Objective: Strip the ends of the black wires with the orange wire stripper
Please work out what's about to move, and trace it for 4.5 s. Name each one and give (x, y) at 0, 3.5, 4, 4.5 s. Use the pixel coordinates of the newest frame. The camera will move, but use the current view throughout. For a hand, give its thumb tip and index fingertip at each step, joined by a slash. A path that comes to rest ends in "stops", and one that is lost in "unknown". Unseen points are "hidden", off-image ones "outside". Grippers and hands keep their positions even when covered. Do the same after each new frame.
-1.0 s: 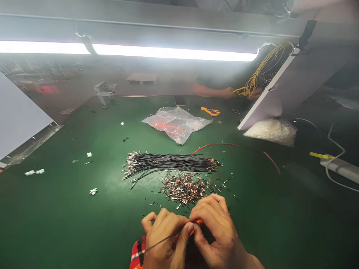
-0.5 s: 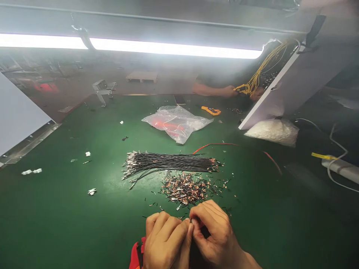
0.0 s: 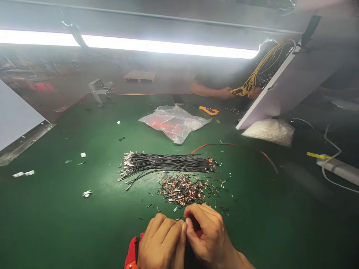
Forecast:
orange and red wire stripper: (133, 256) (163, 250) (162, 250) (165, 257)
single black wire: (185, 220) hidden (153, 244) (138, 231)
right hand: (193, 219)/(187, 226) (191, 204)/(183, 204) (186, 225)/(180, 228) (190, 232)/(185, 222)

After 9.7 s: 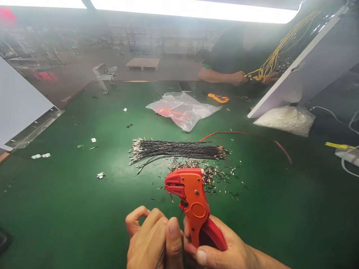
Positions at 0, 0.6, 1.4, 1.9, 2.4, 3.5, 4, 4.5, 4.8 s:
orange and red wire stripper: (197, 209) (197, 206) (197, 203) (197, 200) (217, 178) (216, 190) (216, 191) (214, 188) (215, 176)
single black wire: (157, 245) (167, 246) (166, 239) (167, 237) (184, 236) (184, 213) (185, 204) (183, 203) (182, 203)
right hand: (200, 260)/(191, 243) (203, 243)/(199, 245) (202, 225)/(196, 242) (206, 223)/(195, 235) (215, 215)/(205, 201) (209, 219)/(200, 209) (209, 218)/(199, 209) (208, 215)/(200, 206) (212, 209)/(202, 196)

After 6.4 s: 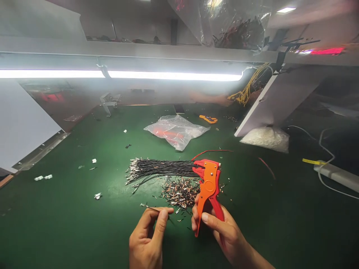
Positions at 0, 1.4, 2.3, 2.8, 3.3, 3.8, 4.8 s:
orange and red wire stripper: (209, 187) (204, 188) (204, 188) (203, 197) (193, 212) (190, 213) (198, 200)
single black wire: (159, 211) (166, 192) (166, 192) (161, 189) (156, 189) (158, 189) (176, 211)
left hand: (168, 210)/(170, 215) (171, 191)/(171, 192) (172, 191)/(172, 195) (167, 187)/(166, 192) (154, 184)/(153, 182) (156, 186)/(158, 185) (177, 226)/(177, 223)
right hand: (202, 212)/(196, 204) (202, 213)/(194, 206) (201, 213)/(194, 206) (204, 228)/(192, 216) (195, 256)/(184, 237) (192, 256)/(182, 238) (203, 243)/(187, 226)

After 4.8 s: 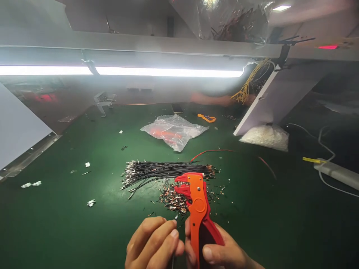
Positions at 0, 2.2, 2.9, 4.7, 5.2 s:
orange and red wire stripper: (199, 206) (197, 215) (193, 220) (199, 214) (203, 220)
single black wire: (174, 223) (179, 229) (167, 236) hidden (147, 197)
left hand: (176, 241)/(177, 237) (174, 246)/(175, 238) (173, 229)/(174, 228) unknown
right hand: (205, 257)/(187, 235) outside/(184, 243) outside/(186, 261) (211, 236)/(196, 258) (221, 265)/(191, 256)

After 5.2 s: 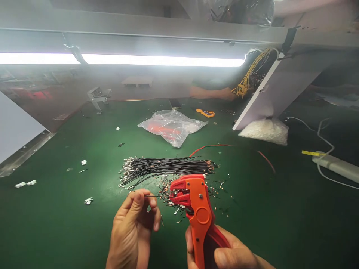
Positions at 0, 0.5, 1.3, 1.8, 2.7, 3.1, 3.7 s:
orange and red wire stripper: (203, 216) (204, 224) (202, 223) (201, 224) (197, 227) (199, 226) (201, 224)
left hand: (146, 194)/(151, 198) (151, 191)/(153, 195) (148, 192)/(153, 198) (144, 191)/(151, 196) (155, 196)/(158, 205) (157, 197)/(158, 207) (158, 200)/(160, 211)
right hand: (221, 262)/(190, 252) outside/(192, 261) outside/(190, 261) outside/(188, 257) outside/(186, 259) outside/(185, 254) outside/(189, 255)

